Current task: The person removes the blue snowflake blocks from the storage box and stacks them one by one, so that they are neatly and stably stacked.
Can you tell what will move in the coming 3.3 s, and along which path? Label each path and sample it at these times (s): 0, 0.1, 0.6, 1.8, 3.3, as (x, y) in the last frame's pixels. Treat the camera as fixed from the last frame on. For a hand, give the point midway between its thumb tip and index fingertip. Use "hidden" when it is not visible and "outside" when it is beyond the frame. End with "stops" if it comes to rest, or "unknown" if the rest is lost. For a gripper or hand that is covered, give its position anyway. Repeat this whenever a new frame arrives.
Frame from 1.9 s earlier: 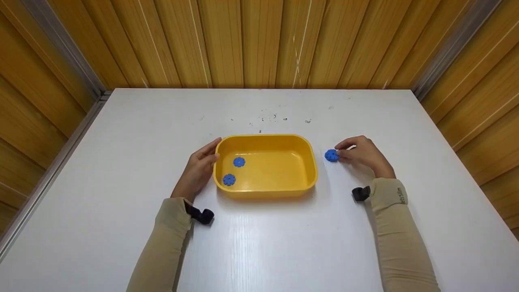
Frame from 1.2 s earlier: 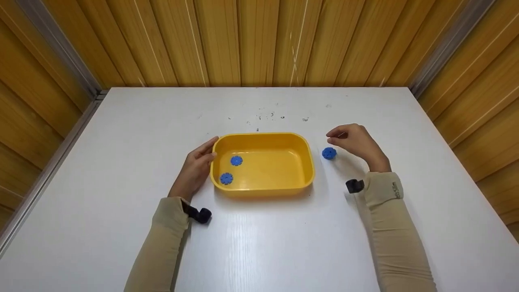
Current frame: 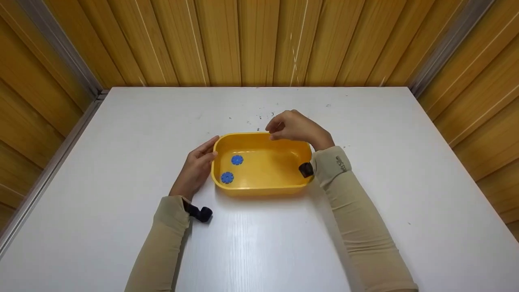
blue snowflake block: (237, 160) (237, 160) (237, 160) (237, 165) (249, 168)
right hand: (273, 138) (267, 140) (247, 152) (242, 168) (252, 169)

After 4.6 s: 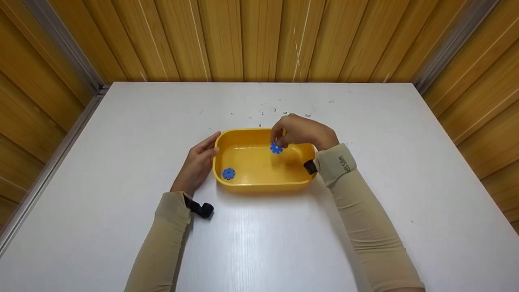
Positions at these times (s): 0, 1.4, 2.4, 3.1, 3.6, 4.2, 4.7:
blue snowflake block: (277, 148) (314, 141) (331, 146) stops
right hand: (279, 148) (320, 140) (338, 145) (341, 146) (340, 146) (333, 139) (315, 134)

